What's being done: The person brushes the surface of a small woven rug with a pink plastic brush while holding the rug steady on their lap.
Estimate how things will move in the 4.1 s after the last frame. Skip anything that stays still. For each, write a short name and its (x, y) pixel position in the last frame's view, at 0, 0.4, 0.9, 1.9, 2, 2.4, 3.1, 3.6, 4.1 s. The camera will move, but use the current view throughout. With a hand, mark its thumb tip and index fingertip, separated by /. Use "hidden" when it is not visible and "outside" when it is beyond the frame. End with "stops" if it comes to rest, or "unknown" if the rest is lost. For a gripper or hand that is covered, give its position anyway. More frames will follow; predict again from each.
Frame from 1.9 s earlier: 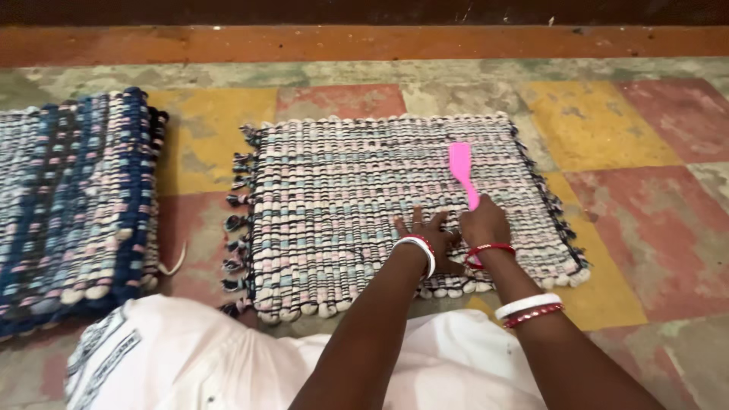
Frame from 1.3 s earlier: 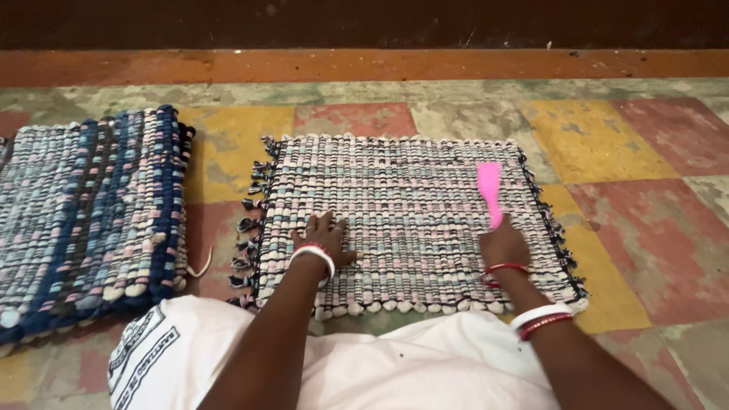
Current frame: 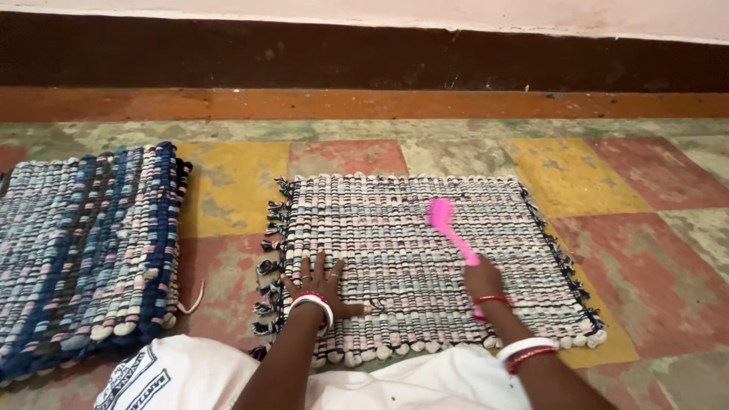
pink plastic brush: (454, 237) (375, 240) (501, 242) (449, 233) (392, 237) (453, 241) (450, 249) (485, 243) (494, 242)
left hand: (367, 313)/(340, 258) (368, 309)/(342, 257) (371, 311)/(340, 258) (370, 310)/(339, 257) (370, 311)/(340, 258) (369, 311)/(341, 258) (353, 298)/(334, 265) (375, 298)/(354, 266) (385, 312)/(367, 272)
right hand: (467, 264)/(472, 264) (389, 282)/(393, 262) (500, 270)/(508, 275) (444, 266)/(453, 254) (403, 276)/(406, 263) (474, 271)/(476, 271) (472, 286)/(469, 280) (476, 279)/(482, 276) (506, 271)/(511, 270)

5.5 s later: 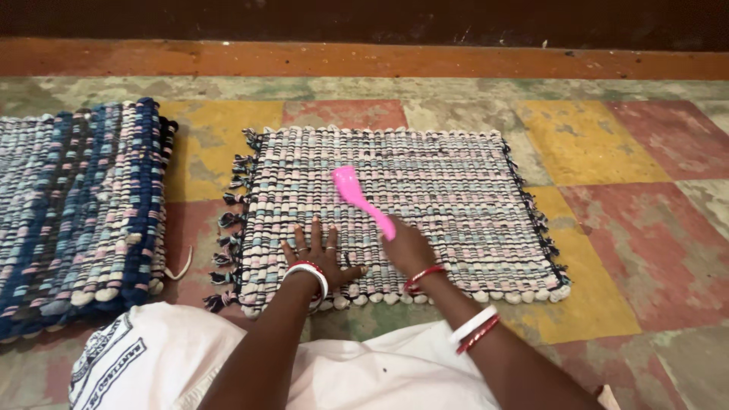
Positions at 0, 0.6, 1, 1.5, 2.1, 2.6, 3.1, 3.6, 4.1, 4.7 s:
pink plastic brush: (364, 205) (391, 199) (483, 199) (343, 215) (434, 198) (497, 203) (361, 204) (492, 191) (407, 200) (383, 200)
right hand: (386, 238)/(387, 228) (401, 239)/(407, 225) (492, 227)/(496, 233) (361, 256)/(366, 242) (428, 237)/(438, 227) (495, 233)/(499, 236) (368, 239)/(377, 222) (494, 209)/(505, 213) (428, 219)/(432, 213) (390, 237)/(400, 227)

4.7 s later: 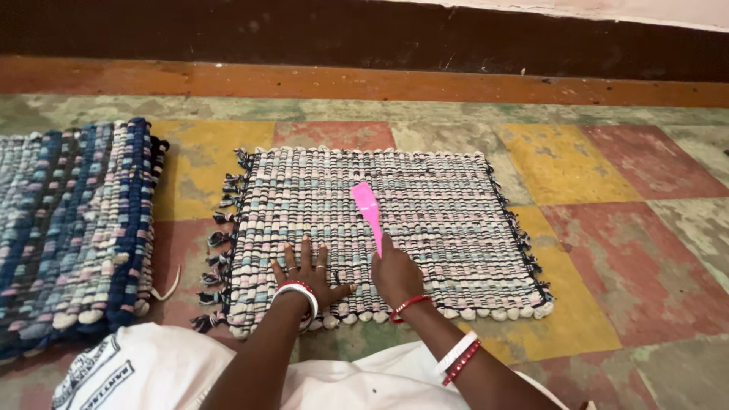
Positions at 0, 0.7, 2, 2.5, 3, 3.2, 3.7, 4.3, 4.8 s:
pink plastic brush: (371, 219) (397, 217) (453, 220) (355, 226) (464, 220) (365, 223) (487, 222) (387, 222) (388, 219)
right hand: (378, 255)/(387, 245) (398, 250)/(404, 247) (463, 244)/(470, 239) (364, 263)/(370, 241) (452, 246)/(464, 241) (366, 259)/(373, 238) (485, 243)/(491, 245) (403, 243)/(407, 237) (389, 258)/(391, 256)

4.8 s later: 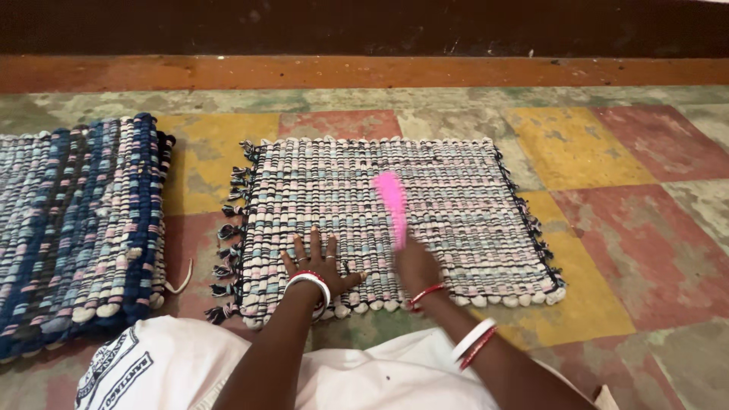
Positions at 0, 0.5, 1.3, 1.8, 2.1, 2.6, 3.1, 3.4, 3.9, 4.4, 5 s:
pink plastic brush: (396, 210) (487, 208) (469, 210) (350, 222) (479, 211) (355, 221) (491, 211) (359, 219) (478, 211) (429, 212) (362, 220)
right hand: (398, 249)/(400, 246) (486, 233)/(492, 234) (478, 236)/(485, 233) (366, 261)/(371, 237) (485, 233)/(490, 234) (369, 254)/(375, 233) (482, 242)/(493, 239) (369, 259)/(374, 238) (469, 243)/(478, 234) (446, 244)/(451, 235) (373, 259)/(379, 237)

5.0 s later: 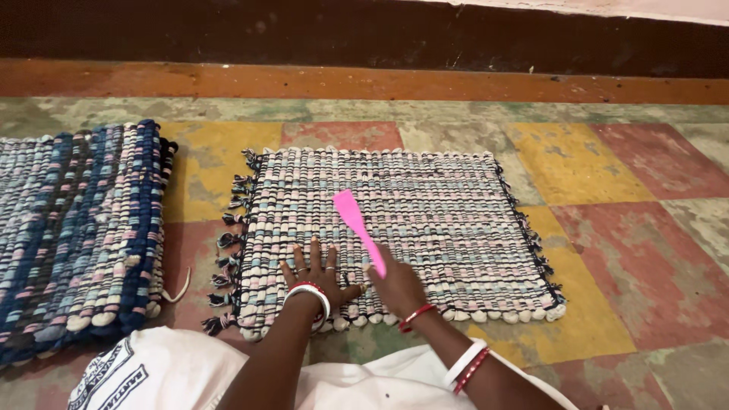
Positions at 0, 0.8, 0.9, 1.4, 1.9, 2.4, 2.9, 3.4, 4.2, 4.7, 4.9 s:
pink plastic brush: (361, 231) (356, 231) (392, 225) (423, 222) (470, 223) (346, 235) (467, 227) (430, 227) (428, 239) (356, 257) (395, 245)
left hand: (363, 288)/(330, 246) (363, 290)/(331, 247) (363, 289)/(332, 248) (362, 289)/(330, 247) (364, 290)/(333, 248) (364, 286)/(331, 248) (364, 288)/(332, 248) (361, 287)/(333, 248) (347, 297)/(328, 262) stops
right hand: (371, 271)/(378, 248) (371, 266)/(376, 255) (404, 251)/(411, 244) (416, 259)/(433, 241) (476, 255)/(481, 258) (365, 273)/(372, 256) (465, 267)/(474, 261) (435, 266)/(445, 255) (445, 266)/(449, 268) (363, 302)/(378, 278) (414, 278)/(420, 274)

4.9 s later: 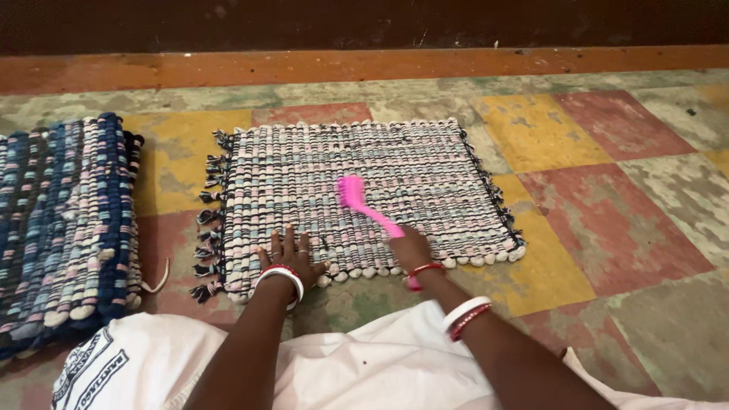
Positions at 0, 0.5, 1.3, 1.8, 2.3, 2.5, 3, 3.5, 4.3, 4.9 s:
pink plastic brush: (368, 211) (359, 206) (347, 208) (451, 192) (328, 206) (410, 190) (339, 205) (463, 188) (463, 188) (386, 193)
left hand: (326, 264)/(304, 232) (327, 260)/(304, 231) (326, 246)/(304, 223) stops
right hand: (387, 240)/(394, 237) (364, 247)/(369, 229) (363, 248)/(366, 228) (457, 224)/(465, 225) (341, 236)/(350, 233) (424, 209)/(429, 215) (349, 238)/(358, 231) (461, 211)/(467, 219) (459, 211)/(468, 217) (399, 212)/(406, 207)

